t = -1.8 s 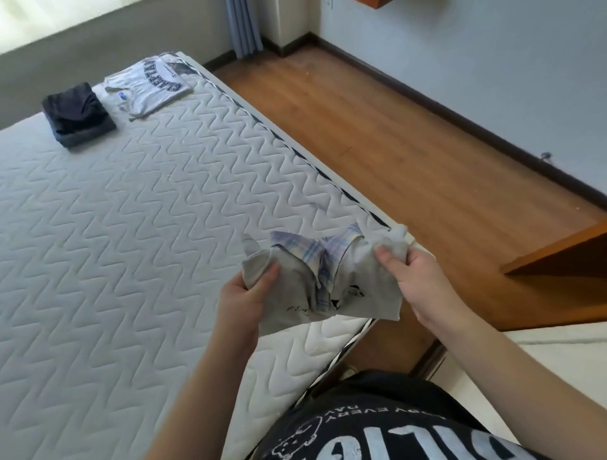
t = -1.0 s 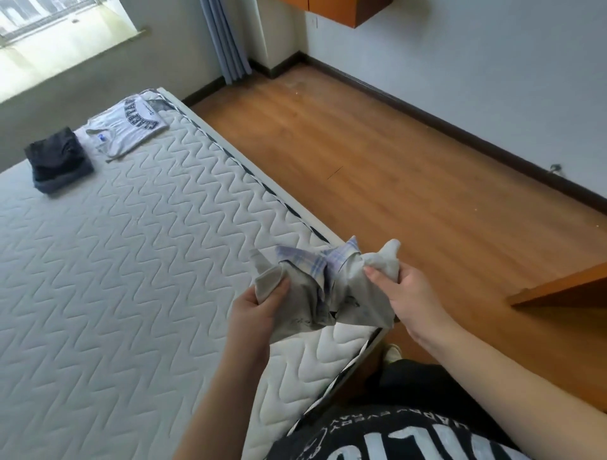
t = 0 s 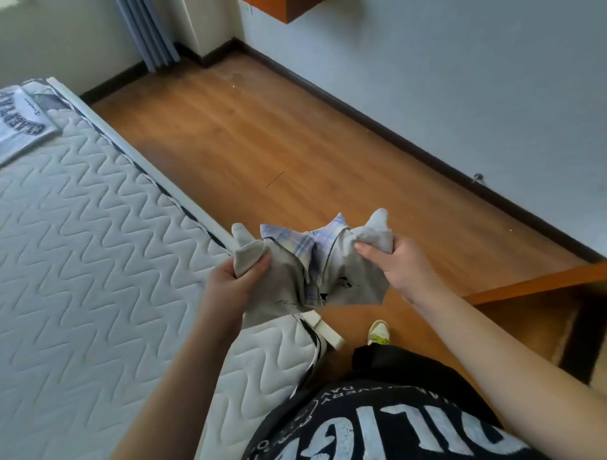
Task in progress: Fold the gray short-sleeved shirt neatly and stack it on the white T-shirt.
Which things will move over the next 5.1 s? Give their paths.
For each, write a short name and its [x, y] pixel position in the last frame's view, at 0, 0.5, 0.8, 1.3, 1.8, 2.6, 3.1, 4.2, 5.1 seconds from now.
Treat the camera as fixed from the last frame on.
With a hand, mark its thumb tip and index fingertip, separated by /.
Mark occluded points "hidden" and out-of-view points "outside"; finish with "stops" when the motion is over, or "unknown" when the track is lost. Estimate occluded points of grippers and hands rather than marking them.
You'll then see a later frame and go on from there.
gray shirt with plaid collar: [315, 272] [425, 169] [438, 124] [358, 98] [270, 37] outside outside outside outside
left hand: [268, 256]/[270, 259] [387, 151]/[378, 158] [407, 113]/[395, 122] [317, 85]/[320, 96] [227, 29]/[237, 33] outside outside outside outside
right hand: [354, 242]/[355, 243] [457, 157]/[453, 164] [466, 117]/[460, 122] [374, 78]/[374, 78] [288, 14]/[288, 20] outside outside outside outside

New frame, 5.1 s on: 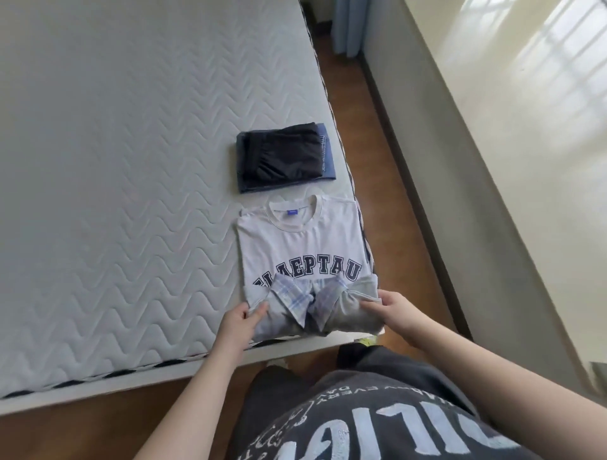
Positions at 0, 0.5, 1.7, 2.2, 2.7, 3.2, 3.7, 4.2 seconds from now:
gray shirt with plaid collar: [313, 309] [305, 280] [306, 254] [304, 251] stops
left hand: [265, 305]/[267, 306] [254, 267]/[257, 274] [256, 220]/[251, 222] [265, 264]/[263, 268] [269, 300]/[267, 298] [264, 298]/[263, 299] [293, 266]/[284, 250] [289, 258]/[279, 242]
right hand: [360, 302]/[360, 309] [347, 254]/[340, 255] [335, 203]/[343, 200] [338, 242]/[350, 252] [344, 280]/[348, 278] [351, 279]/[356, 285] [320, 269]/[325, 249] [322, 257]/[325, 237]

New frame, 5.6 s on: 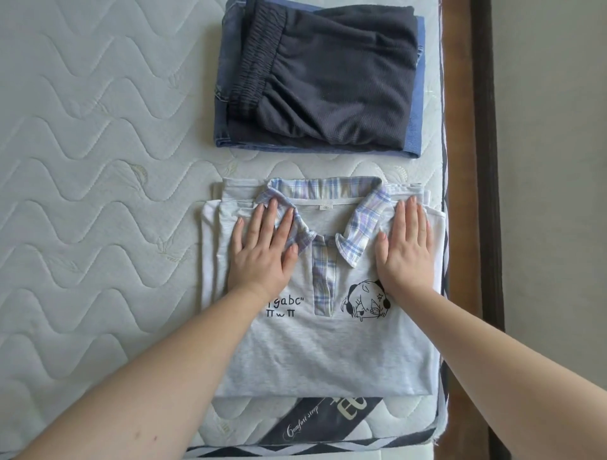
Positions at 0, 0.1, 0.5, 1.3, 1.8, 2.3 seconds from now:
left hand: [291, 244]/[285, 210] [274, 239]/[264, 204] [271, 212]/[249, 177] [315, 299]/[305, 265] [324, 332]/[310, 295] [241, 426]/[225, 382]
right hand: [384, 231]/[405, 203] [390, 227]/[408, 197] [361, 203]/[394, 172] [335, 286]/[347, 254] [349, 332]/[360, 298] [390, 438]/[399, 392]

